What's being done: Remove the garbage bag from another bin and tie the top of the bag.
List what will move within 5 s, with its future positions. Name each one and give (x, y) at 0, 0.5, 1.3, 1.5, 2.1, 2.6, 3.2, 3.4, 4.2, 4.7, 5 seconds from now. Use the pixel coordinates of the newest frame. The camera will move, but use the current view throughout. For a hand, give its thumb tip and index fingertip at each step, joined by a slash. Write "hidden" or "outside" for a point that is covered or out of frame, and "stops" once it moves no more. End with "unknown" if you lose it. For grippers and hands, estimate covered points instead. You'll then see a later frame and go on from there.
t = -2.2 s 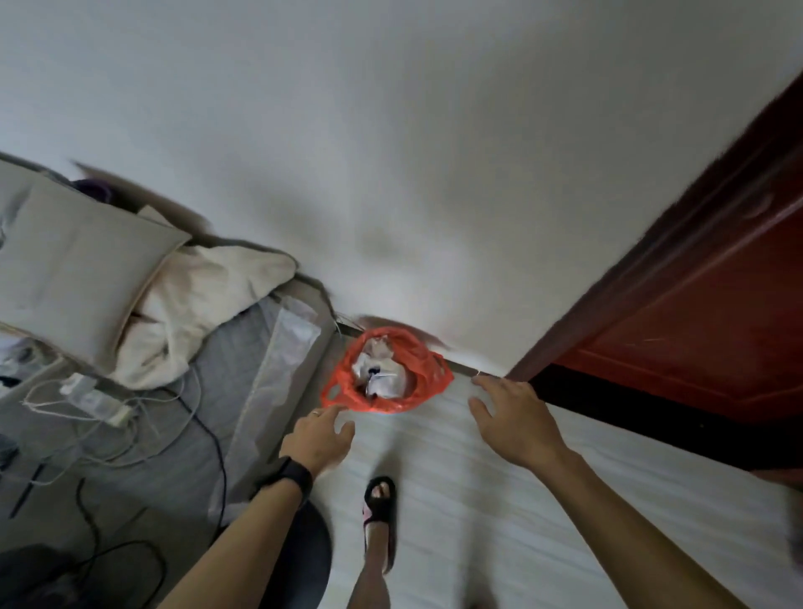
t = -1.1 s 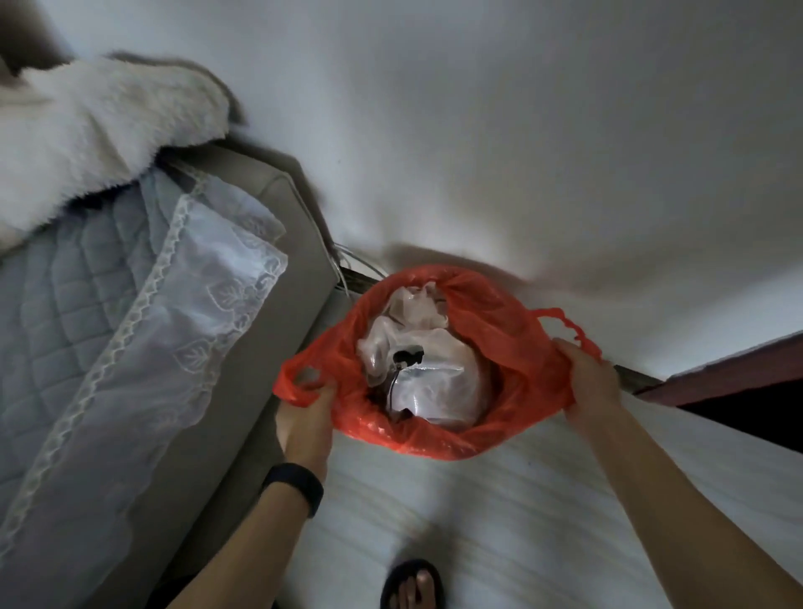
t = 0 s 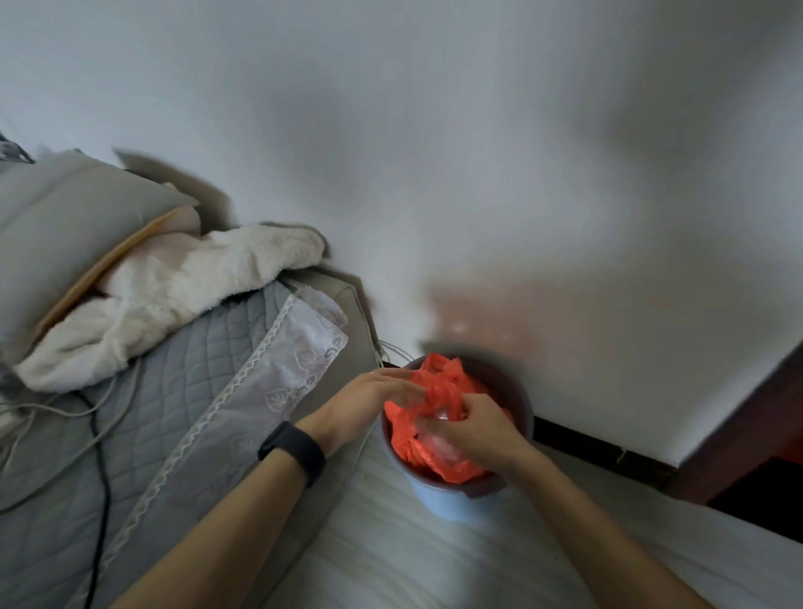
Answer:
red plastic garbage bag: (442, 421) (456, 420) (476, 424) (496, 390) (602, 390) outside outside outside outside outside outside
blue-grey plastic bin: (457, 446) (453, 450) (481, 464) (494, 468) (427, 426) (552, 518) stops
left hand: (407, 393)/(428, 391) (402, 454)/(385, 437) (417, 487)/(407, 462) (425, 474)/(420, 456) (411, 438)/(369, 423) outside outside outside outside outside outside
right hand: (418, 421)/(423, 419) (483, 379)/(521, 369) (472, 368)/(472, 377) (526, 302)/(516, 302) (617, 270)/(607, 291) outside outside outside outside outside outside

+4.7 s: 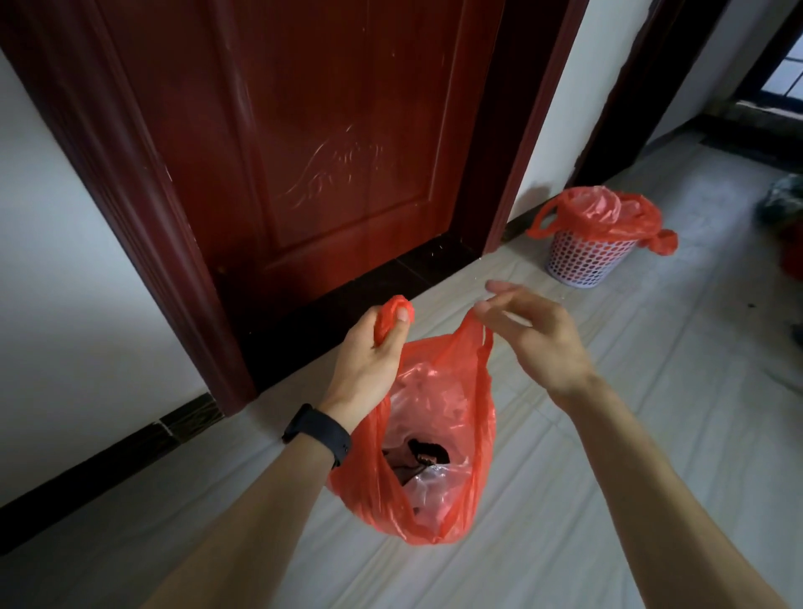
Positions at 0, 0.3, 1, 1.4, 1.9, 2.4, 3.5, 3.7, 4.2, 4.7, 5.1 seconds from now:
red plastic garbage bag: (418, 442) (417, 455) (393, 471) (397, 490) (411, 486) (391, 502) (375, 499) (374, 507) (390, 505) (391, 502) (393, 513)
left hand: (411, 309)/(419, 316) (465, 357)/(446, 307) (410, 327)/(411, 356) (381, 422)/(369, 386) (357, 377)/(372, 400) (326, 395)/(333, 406) (320, 390)/(333, 393) (306, 393)/(326, 410) (343, 388)/(358, 414) (356, 385)/(370, 383) (380, 393)/(388, 393)
right hand: (472, 305)/(473, 322) (456, 318)/(447, 320) (428, 351)/(420, 382) (480, 364)/(465, 372) (467, 366)/(448, 390) (413, 432)/(410, 446) (440, 393)/(421, 407) (409, 400)/(408, 427) (451, 430)/(454, 428) (463, 402)/(442, 398) (421, 405)/(408, 420)

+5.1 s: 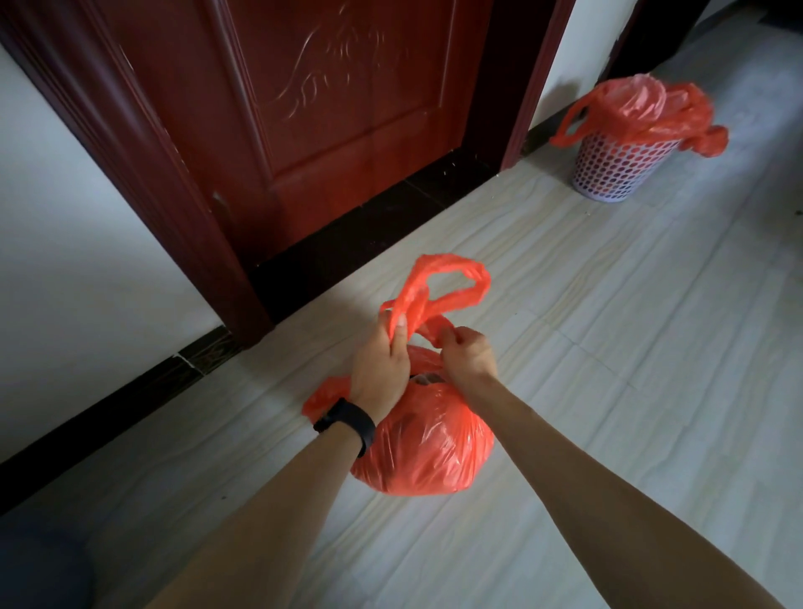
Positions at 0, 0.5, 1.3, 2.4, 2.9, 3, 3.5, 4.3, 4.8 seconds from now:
red plastic garbage bag: (418, 431) (422, 427) (410, 422) (409, 395) (417, 409) (418, 407) (417, 399) (434, 414) (424, 409)
left hand: (399, 315)/(407, 315) (446, 358)/(445, 342) (418, 348)/(413, 360) (320, 306)/(331, 330) (368, 279)/(369, 299) (361, 289)/(365, 300) (346, 285)/(357, 293) (444, 368)/(444, 353) (402, 319)/(418, 340)
right hand: (442, 327)/(429, 343) (442, 304)/(431, 348) (430, 346)/(442, 337) (478, 330)/(485, 334) (471, 296)/(472, 310) (469, 310)/(479, 316) (474, 304)/(474, 320) (476, 345)/(505, 332) (437, 364)/(496, 342)

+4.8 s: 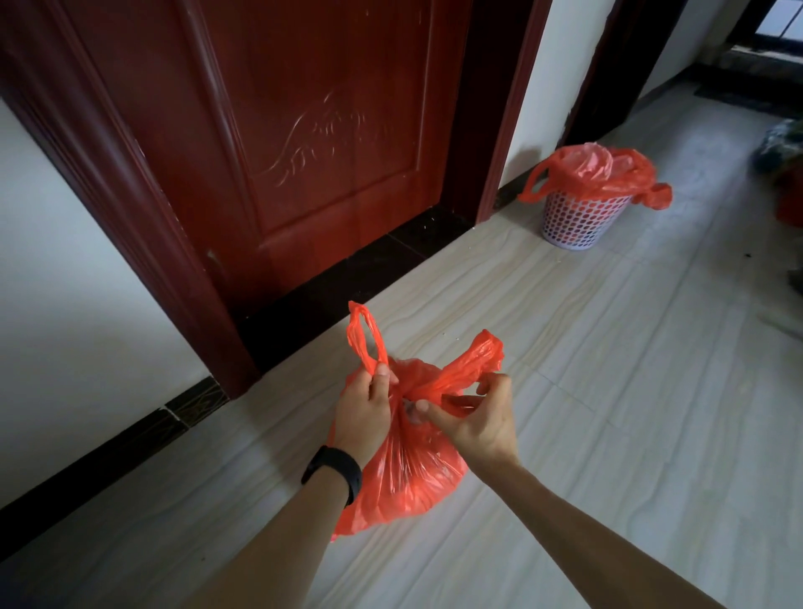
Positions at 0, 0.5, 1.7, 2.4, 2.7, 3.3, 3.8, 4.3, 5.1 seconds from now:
red plastic garbage bag: (404, 452) (395, 457) (394, 443) (401, 448) (401, 450) (400, 452) (393, 459) (395, 455) (385, 445)
left hand: (381, 365)/(397, 385) (388, 356)/(406, 380) (396, 361)/(390, 384) (411, 385)/(406, 384) (412, 390)/(416, 391) (409, 397)/(408, 404) (415, 391)/(413, 393) (415, 389)/(419, 391) (369, 375)/(364, 375)
right hand: (414, 407)/(469, 384) (429, 364)/(418, 381) (427, 387)/(412, 394) (425, 381)/(429, 381) (415, 376)/(417, 392) (421, 382)/(411, 387) (415, 410)/(423, 393) (417, 384)/(428, 385) (423, 368)/(423, 385)

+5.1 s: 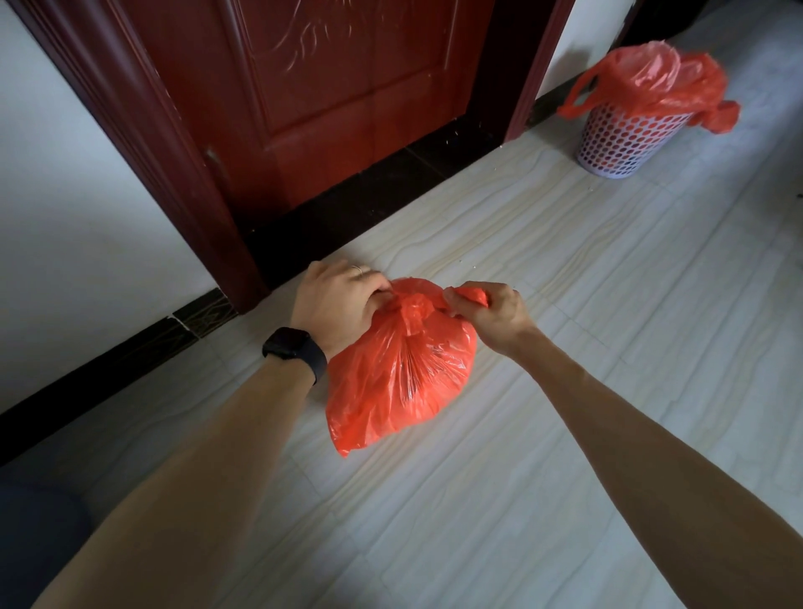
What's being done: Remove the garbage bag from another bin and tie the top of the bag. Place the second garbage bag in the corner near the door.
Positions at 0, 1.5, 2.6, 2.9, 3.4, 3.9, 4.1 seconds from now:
red plastic garbage bag: (401, 364) (387, 355) hidden hidden hidden hidden hidden
left hand: (387, 293)/(382, 293) (385, 294)/(378, 278) outside unknown
right hand: (445, 289)/(443, 308) (438, 277)/(445, 283) outside unknown

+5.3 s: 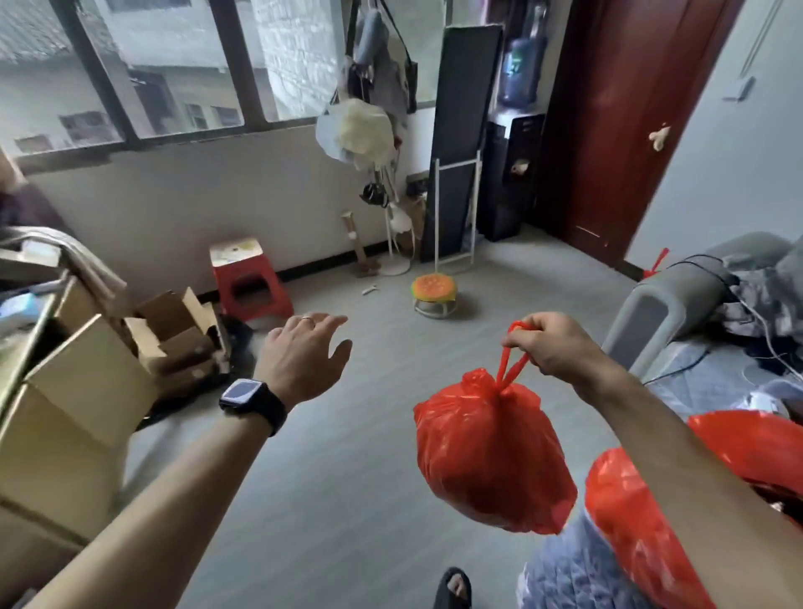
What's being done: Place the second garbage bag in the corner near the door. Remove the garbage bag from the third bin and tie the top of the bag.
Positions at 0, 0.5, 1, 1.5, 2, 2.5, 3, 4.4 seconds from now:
red plastic garbage bag: (492, 452) (507, 267) (530, 200) (587, 183) (614, 174) (637, 193) (636, 237) (660, 147)
left hand: (350, 342)/(346, 315) (431, 211)/(430, 201) (488, 161)/(491, 156) (547, 148)/(550, 145) (592, 138)/(596, 136) (634, 150)/(643, 145) (655, 178)/(667, 170) (683, 155)/(689, 160)
right hand: (500, 338)/(508, 347) (516, 204)/(523, 206) (563, 154)/(561, 161) (601, 155)/(599, 161) (633, 156)/(631, 161) (643, 180)/(643, 183) (653, 232)/(651, 231) (692, 136)/(698, 138)

